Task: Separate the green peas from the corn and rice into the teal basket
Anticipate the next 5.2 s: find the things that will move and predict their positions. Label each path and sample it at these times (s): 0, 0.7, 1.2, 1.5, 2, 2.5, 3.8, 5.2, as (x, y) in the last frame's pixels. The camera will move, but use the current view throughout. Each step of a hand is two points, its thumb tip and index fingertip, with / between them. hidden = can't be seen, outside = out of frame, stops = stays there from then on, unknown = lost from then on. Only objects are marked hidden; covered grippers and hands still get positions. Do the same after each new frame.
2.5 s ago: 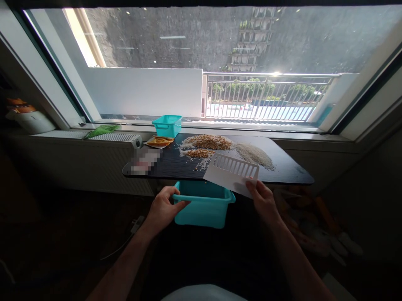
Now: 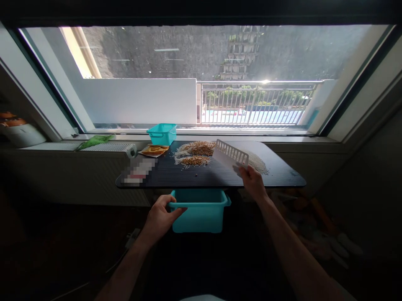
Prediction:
white slotted plastic scraper: (230, 157) (222, 162) (217, 170) (206, 176) (220, 160) (210, 160) (228, 171) (221, 176)
left hand: (185, 204)/(176, 206) (180, 205)/(172, 205) (178, 205)/(170, 207) (177, 206)/(170, 208) (178, 205)/(171, 207) (179, 205)/(172, 207) stops
right hand: (239, 166)/(236, 166) (232, 167)/(230, 166) (229, 177)/(225, 174) (219, 184)/(214, 181) (230, 166)/(227, 165) (221, 164)/(218, 164) (241, 180)/(236, 176) (236, 182)/(231, 178)

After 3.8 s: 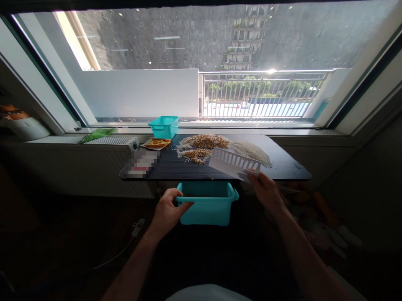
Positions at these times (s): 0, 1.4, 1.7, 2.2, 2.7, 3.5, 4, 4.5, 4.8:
teal plastic basket: (206, 203) (203, 202) (199, 202) (196, 201) (196, 201) (194, 202) (181, 201) (183, 202) (200, 205)
white slotted plastic scraper: (234, 165) (227, 170) (210, 167) (220, 156) (219, 157) (213, 166) (190, 164) (205, 165) (227, 156)
left hand: (191, 199)/(183, 200) (188, 198)/(180, 199) (182, 199)/(176, 198) (180, 199)/(173, 199) (181, 199)/(174, 198) (178, 199)/(171, 200) (165, 200)/(159, 201) (168, 203)/(161, 203) (184, 203)/(177, 206)
right hand: (247, 174)/(242, 170) (243, 176)/(236, 172) (224, 173)/(219, 170) (231, 161)/(227, 159) (230, 163)/(226, 161) (226, 170)/(221, 168) (203, 168)/(200, 169) (218, 171)/(213, 168) (235, 165)/(232, 165)

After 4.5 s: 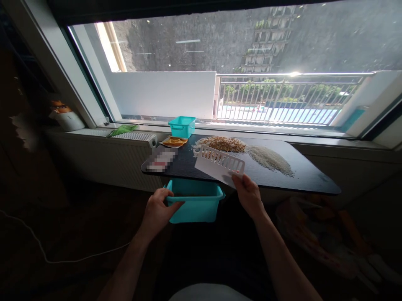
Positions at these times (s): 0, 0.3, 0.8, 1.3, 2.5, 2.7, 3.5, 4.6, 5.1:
teal plastic basket: (195, 201) (211, 206) (208, 205) (205, 204) (201, 203) (205, 205) (204, 203) (203, 202) (202, 200)
white slotted plastic scraper: (219, 166) (242, 159) (235, 159) (232, 161) (231, 160) (233, 158) (221, 156) (223, 159) (220, 159)
left hand: (180, 199)/(173, 199) (196, 202)/(188, 203) (193, 203)/(186, 204) (192, 200)/(184, 200) (186, 202)/(180, 203) (190, 202)/(183, 204) (189, 199)/(183, 202) (188, 198)/(182, 200) (187, 197)/(180, 198)
right hand: (232, 173)/(227, 171) (250, 170)/(246, 169) (243, 169)/(240, 165) (242, 168)/(238, 166) (240, 169)/(236, 166) (241, 164)/(239, 161) (230, 161)/(227, 162) (233, 164)/(229, 164) (232, 165)/(228, 165)

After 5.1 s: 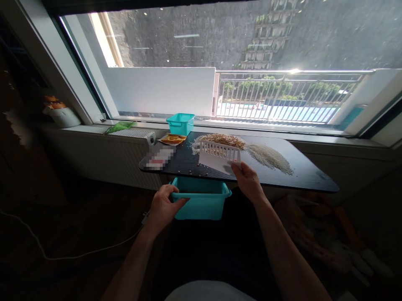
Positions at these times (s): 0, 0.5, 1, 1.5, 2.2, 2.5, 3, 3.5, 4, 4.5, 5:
teal plastic basket: (200, 198) (190, 196) (173, 194) (169, 193) (199, 201) (204, 202) (209, 203) (212, 202) stops
white slotted plastic scraper: (219, 157) (213, 168) (188, 160) (181, 162) (232, 150) (233, 150) (233, 154) (237, 154) (237, 155) (235, 159) (237, 160)
left hand: (186, 195)/(179, 196) (175, 193)/(170, 195) (159, 193)/(152, 194) (155, 193)/(149, 194) (183, 197)/(177, 198) (188, 198)/(182, 199) (193, 197)/(187, 198) (196, 196)/(189, 197) (196, 196)/(189, 197) (198, 195)/(191, 197) (199, 195)/(192, 196)
right hand: (231, 163)/(227, 163) (225, 175)/(221, 172) (201, 164)/(198, 165) (194, 163)/(192, 167) (242, 155)/(239, 154) (242, 154)/(240, 155) (243, 156)/(240, 156) (248, 158)/(245, 158) (247, 159)/(245, 159) (246, 161)/(243, 161) (249, 162)/(245, 162)

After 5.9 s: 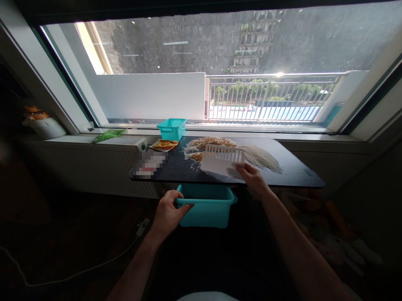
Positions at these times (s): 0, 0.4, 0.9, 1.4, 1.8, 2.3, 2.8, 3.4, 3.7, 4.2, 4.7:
teal plastic basket: (205, 206) (204, 205) (202, 204) (201, 204) (201, 204) (195, 205) (193, 204) (195, 203) (190, 202) (178, 205) (207, 207)
white slotted plastic scraper: (222, 161) (223, 165) (225, 164) (222, 163) (222, 172) (194, 172) (197, 171) (236, 158) (216, 157) (203, 169) (252, 149)
left hand: (190, 200)/(183, 201) (188, 200)/(182, 200) (187, 201)/(180, 201) (187, 200)/(180, 201) (187, 200)/(180, 200) (183, 203)/(176, 204) (181, 200)/(175, 201) (182, 198)/(175, 198) (176, 198)/(169, 199) (164, 204)/(158, 205) (192, 204)/(185, 204)
right hand: (235, 163)/(232, 164) (237, 168)/(233, 168) (238, 168)/(234, 168) (235, 167)/(232, 167) (238, 175)/(233, 172) (209, 182)/(203, 177) (212, 183)/(204, 176) (248, 169)/(241, 164) (226, 167)/(221, 165) (218, 173)/(213, 173) (261, 156)/(257, 155)

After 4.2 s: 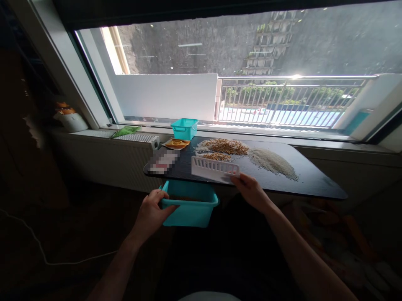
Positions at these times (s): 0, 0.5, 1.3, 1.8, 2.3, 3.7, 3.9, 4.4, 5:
teal plastic basket: (188, 204) (217, 209) (219, 210) (220, 210) (216, 209) (194, 202) (198, 203) (206, 206) (208, 205)
white slotted plastic scraper: (215, 171) (266, 154) (253, 165) (250, 176) (233, 158) (218, 169) (230, 173) (228, 159) (223, 161)
left hand: (175, 201)/(169, 202) (202, 204)/(196, 204) (204, 203)/(198, 203) (206, 203)/(198, 204) (201, 203)/(195, 202) (181, 198)/(175, 198) (184, 199)/(178, 199) (192, 200)/(186, 201) (193, 199)/(187, 200)
right hand: (231, 175)/(225, 175) (276, 162)/(271, 160) (265, 172)/(262, 174) (266, 185)/(259, 180) (243, 164)/(239, 163) (232, 177)/(226, 174) (244, 178)/(239, 176) (236, 163)/(233, 163) (233, 166)/(230, 167)

